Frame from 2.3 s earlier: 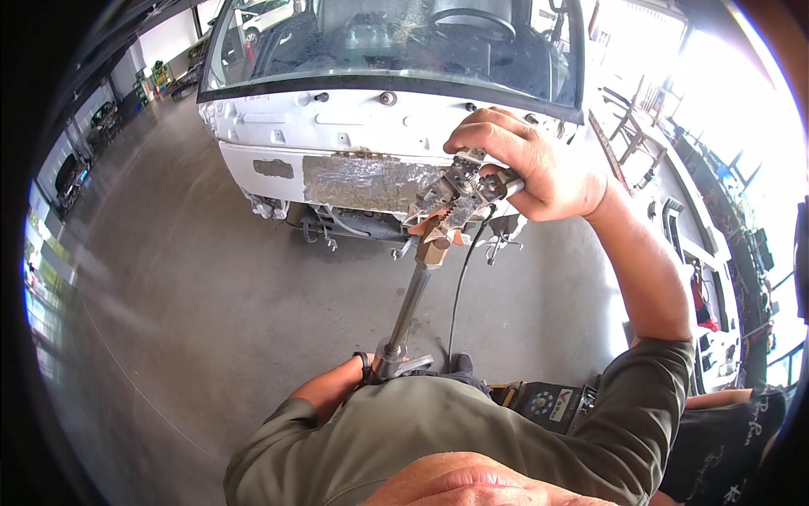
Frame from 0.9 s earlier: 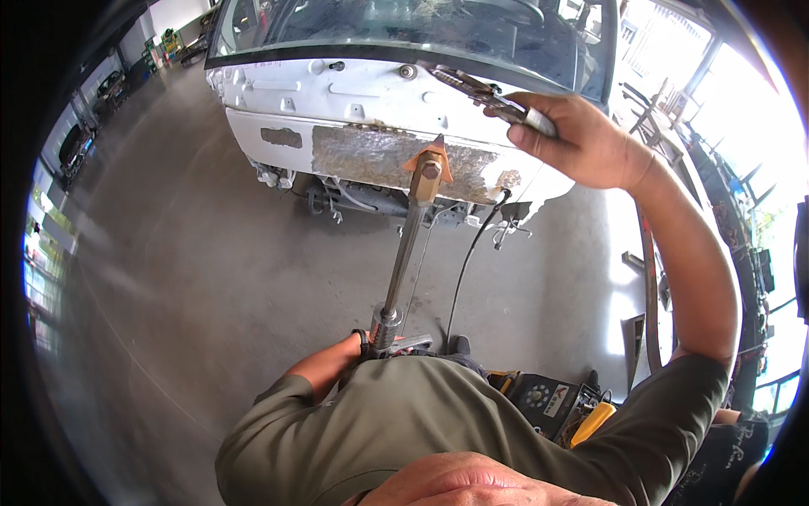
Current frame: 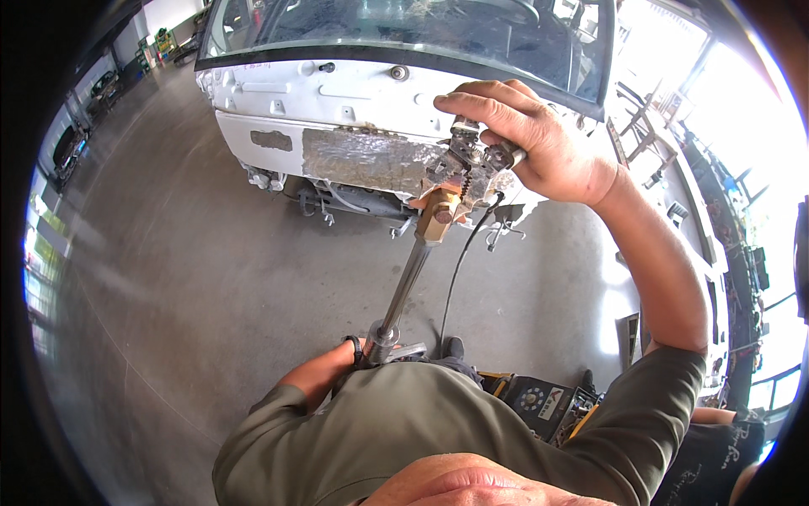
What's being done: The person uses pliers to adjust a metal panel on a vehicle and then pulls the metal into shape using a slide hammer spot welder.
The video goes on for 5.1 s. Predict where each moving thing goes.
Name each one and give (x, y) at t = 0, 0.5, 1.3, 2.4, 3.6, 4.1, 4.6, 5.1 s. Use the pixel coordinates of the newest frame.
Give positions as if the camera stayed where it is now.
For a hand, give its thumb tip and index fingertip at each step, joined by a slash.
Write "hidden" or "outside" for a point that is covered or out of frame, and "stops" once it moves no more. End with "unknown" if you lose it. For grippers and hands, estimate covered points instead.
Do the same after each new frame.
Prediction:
metal pliers with serrated jaws: (478, 158) (474, 161) (476, 166) (504, 112) (471, 164) (470, 168) (470, 177) (486, 171)
slide hammer spot welder with copper tip: (408, 280) (411, 282) (415, 280) (406, 258) (414, 291) (414, 289) (420, 297) (420, 297)
left hand: (405, 345)/(412, 349) (407, 345)/(414, 349) (411, 345)/(418, 350) (398, 361)/(407, 363) (408, 354)/(417, 362) (408, 353)/(418, 363) (409, 357)/(417, 369) (402, 361)/(405, 365)
right hand: (509, 141)/(445, 107) (506, 141)/(439, 109) (508, 148)/(449, 124) (520, 127)/(487, 87) (493, 145)/(433, 112) (504, 148)/(428, 115) (499, 151)/(425, 126) (530, 138)/(462, 90)

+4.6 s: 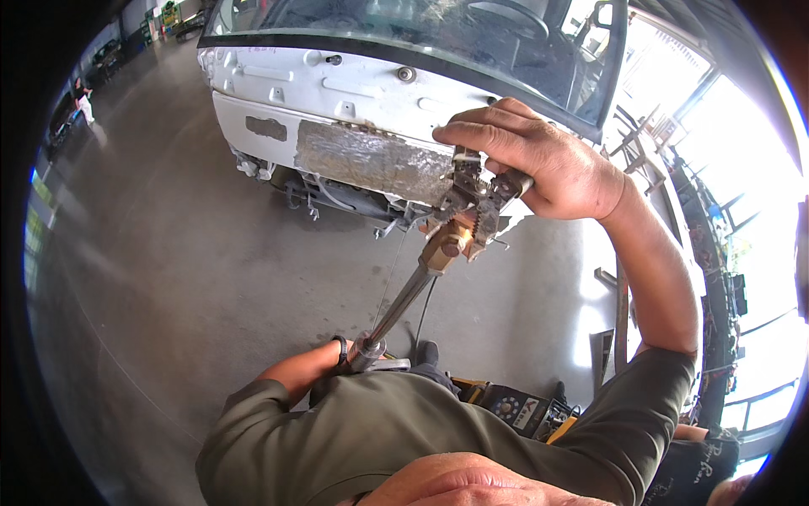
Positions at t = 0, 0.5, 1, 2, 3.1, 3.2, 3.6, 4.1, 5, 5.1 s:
metal pliers with serrated jaws: (480, 192) (498, 189) (507, 204) (539, 238) (530, 242) (531, 241) (524, 240) (518, 248) (559, 237) (562, 242)
slide hammer spot welder with copper tip: (403, 300) (403, 300) (395, 303) (361, 302) (367, 303) (367, 303) (369, 303) (379, 304) (406, 321) (406, 319)
left hand: (388, 359)/(395, 371) (381, 362)/(384, 367) (372, 360)/(370, 361) (350, 357)/(357, 354) (350, 359)/(346, 355) (350, 359)/(346, 355) (352, 356)/(347, 353) (359, 355)/(355, 355) (371, 363)/(377, 359) (371, 361)/(378, 357)
right hand: (510, 169)/(445, 137) (542, 162)/(489, 108) (558, 185)/(518, 122) (576, 233)/(581, 170) (574, 242)/(575, 179) (575, 241)/(576, 179) (576, 249)/(562, 184) (553, 267)/(537, 205) (581, 246)/(561, 195) (586, 246)/(566, 193)

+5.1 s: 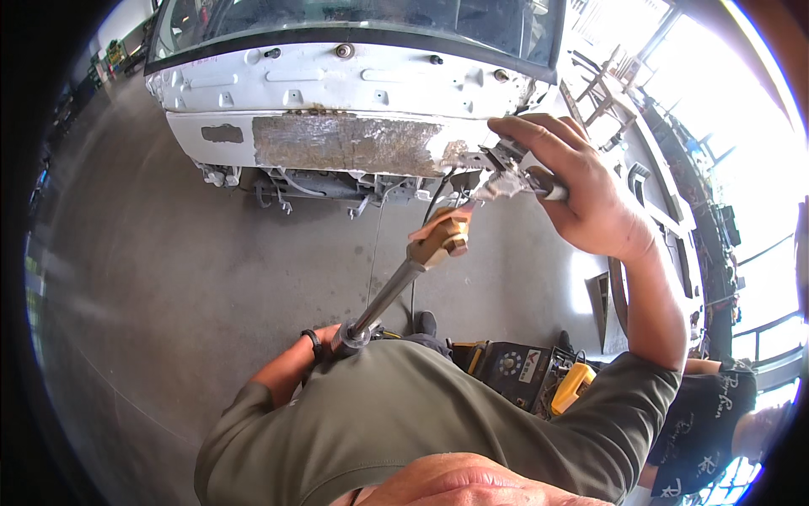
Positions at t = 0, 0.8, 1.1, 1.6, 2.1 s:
metal pliers with serrated jaws: (512, 172) (496, 172) (494, 175) (494, 179) (496, 185)
slide hammer spot welder with copper tip: (391, 292) (383, 275) stops
right hand: (540, 172)/(502, 119) (557, 171)/(516, 108) (562, 175)/(511, 110) (557, 176)/(510, 113) (562, 189)/(513, 120)

